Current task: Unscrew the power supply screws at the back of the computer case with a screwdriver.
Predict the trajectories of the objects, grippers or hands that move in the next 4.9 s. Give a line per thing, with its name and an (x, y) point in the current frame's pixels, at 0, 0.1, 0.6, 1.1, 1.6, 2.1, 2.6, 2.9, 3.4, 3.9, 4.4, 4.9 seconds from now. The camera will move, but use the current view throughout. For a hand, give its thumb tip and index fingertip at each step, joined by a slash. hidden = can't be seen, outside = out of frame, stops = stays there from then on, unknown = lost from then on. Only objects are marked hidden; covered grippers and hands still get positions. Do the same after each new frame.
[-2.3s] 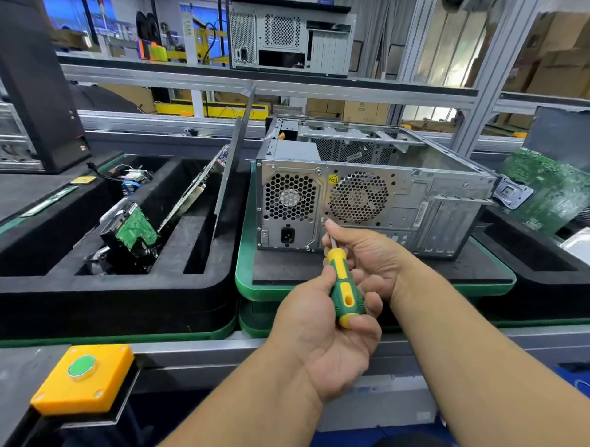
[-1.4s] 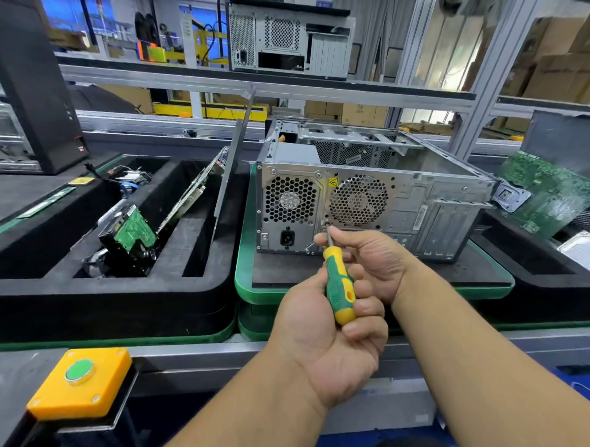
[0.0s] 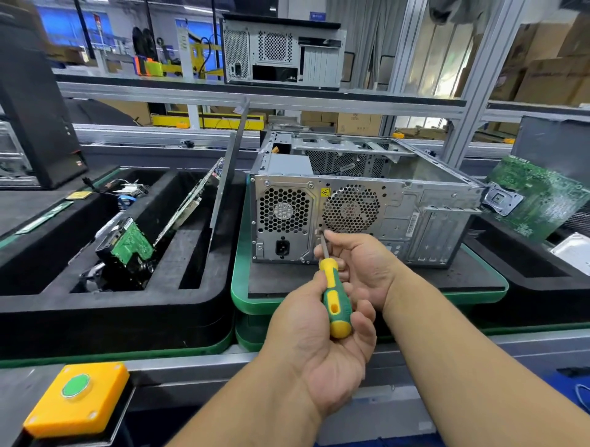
green and yellow screwdriver: (334, 290) (333, 290) (332, 293) (329, 294) (327, 299) (338, 306) (382, 301) (385, 300) (398, 296) (392, 291) (399, 291) (400, 295)
left hand: (334, 268)/(360, 282) (334, 275)/(361, 280) (345, 261)/(357, 280) (323, 278)/(358, 289) (337, 280)/(349, 298) (348, 290)/(358, 308) (390, 290)/(402, 308) (390, 289)/(405, 301) (405, 294)/(418, 301) (403, 293)/(400, 299) (389, 278)/(427, 285) (408, 277)/(428, 297)
right hand: (321, 234)/(316, 256) (322, 240)/(309, 253) (313, 235)/(329, 255) (319, 241)/(310, 253) (321, 234)/(303, 245) (331, 233)/(319, 239) (396, 249)/(385, 252) (385, 247)/(371, 251) (373, 241)/(364, 253) (372, 243)/(359, 255) (368, 237)/(360, 254) (364, 236)/(368, 258)

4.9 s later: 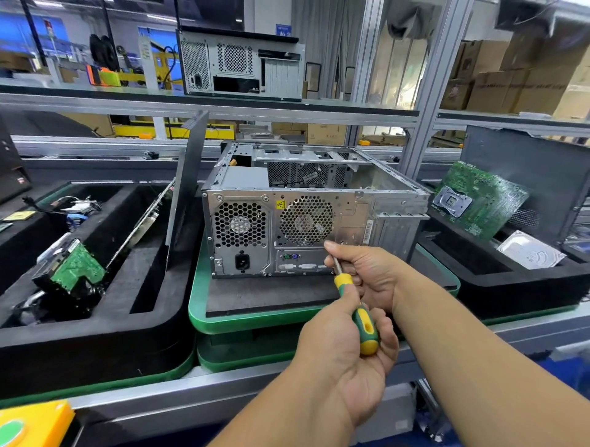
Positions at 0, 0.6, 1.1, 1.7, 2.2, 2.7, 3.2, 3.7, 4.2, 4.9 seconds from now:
left hand: (361, 285)/(380, 303) (373, 273)/(385, 292) (351, 281)/(384, 295) (357, 281)/(382, 292) (349, 288)/(381, 302) (372, 271)/(377, 298) (345, 284)/(375, 295) (328, 296)/(367, 302) (342, 288)/(369, 301) (335, 285)/(370, 296)
right hand: (323, 245)/(327, 267) (325, 248)/(330, 267) (330, 253)/(325, 268) (336, 244)/(328, 266) (318, 141)/(331, 157) (307, 200)/(300, 208) (305, 189)/(308, 211) (307, 188)/(307, 208) (307, 187)/(305, 198) (309, 188)/(306, 199)

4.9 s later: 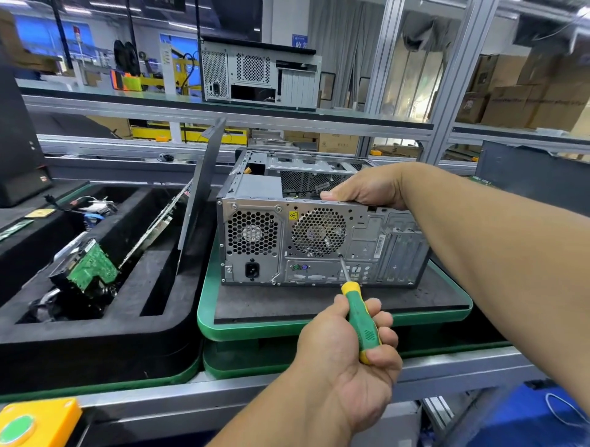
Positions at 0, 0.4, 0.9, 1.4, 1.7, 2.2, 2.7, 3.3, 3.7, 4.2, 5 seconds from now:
left hand: (345, 298)/(381, 313) (350, 297)/(378, 315) (353, 295)/(378, 316) (363, 293)/(380, 319) (343, 292)/(381, 313) (339, 308)/(381, 312) (343, 307)/(382, 314) (348, 296)/(387, 311) (347, 301)/(384, 315) (360, 297)/(377, 316) (343, 305)/(382, 314)

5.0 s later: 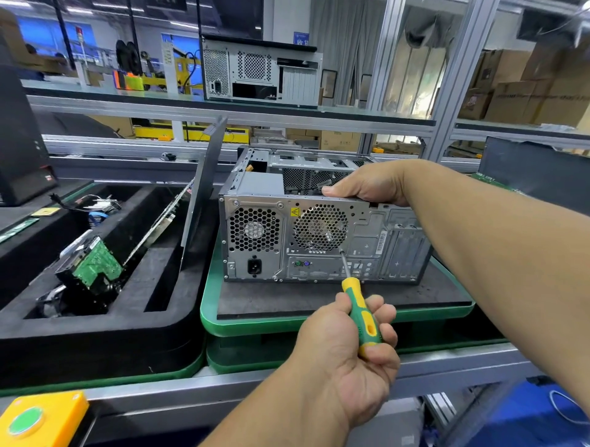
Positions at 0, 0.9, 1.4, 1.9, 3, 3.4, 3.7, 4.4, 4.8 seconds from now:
black case cooling fan: (320, 228) (320, 228) (321, 228) (320, 228) (363, 147) (545, 132) (522, 224) (498, 258) (485, 276)
left hand: (344, 300)/(382, 308) (375, 286)/(382, 307) (370, 281)/(381, 309) (359, 276)/(378, 309) (363, 286)/(382, 304) (362, 288)/(381, 303) (369, 289)/(385, 302) (372, 296)/(387, 299) (372, 295)/(383, 302)
right hand: (322, 190)/(319, 203) (322, 191)/(324, 210) (323, 191)/(323, 207) (323, 190)/(322, 205) (393, 129)/(389, 154) (587, 131)/(568, 150) (553, 227)/(543, 234) (497, 275)/(493, 277) (373, 260)/(366, 273)

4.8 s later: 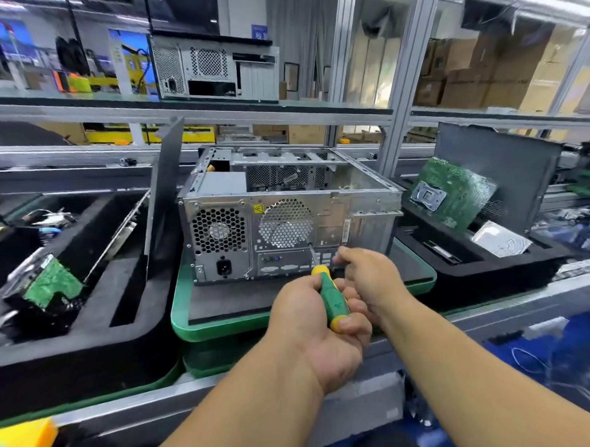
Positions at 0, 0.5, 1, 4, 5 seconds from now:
green and yellow screwdriver: (327, 290) (321, 306) (301, 304) (415, 210) (422, 207)
left hand: (338, 281)/(347, 287) (326, 293)/(343, 302) (302, 286)/(320, 305) (419, 225)/(418, 212) (422, 223)/(427, 216)
right hand: (339, 248)/(334, 262) (315, 250)/(292, 256) (303, 247)/(304, 250) (392, 237)/(395, 243) (441, 247)/(430, 232)

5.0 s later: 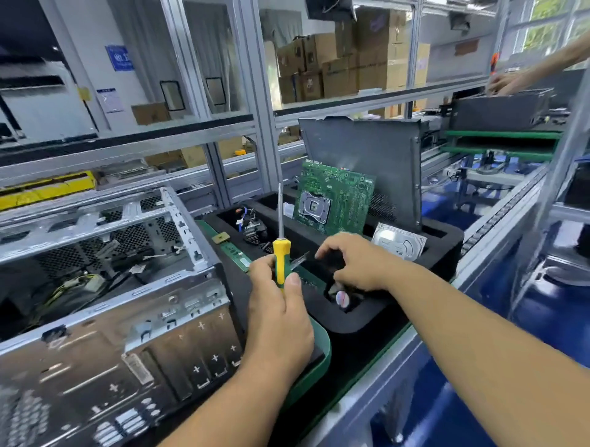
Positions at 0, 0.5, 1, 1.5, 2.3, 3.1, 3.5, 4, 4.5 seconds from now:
green and yellow screwdriver: (281, 251) (273, 351) hidden hidden hidden hidden hidden hidden hidden
left hand: (290, 273)/(289, 264) (288, 397)/(281, 352) unknown
right hand: (335, 277)/(318, 261) (344, 256)/(339, 246) outside unknown

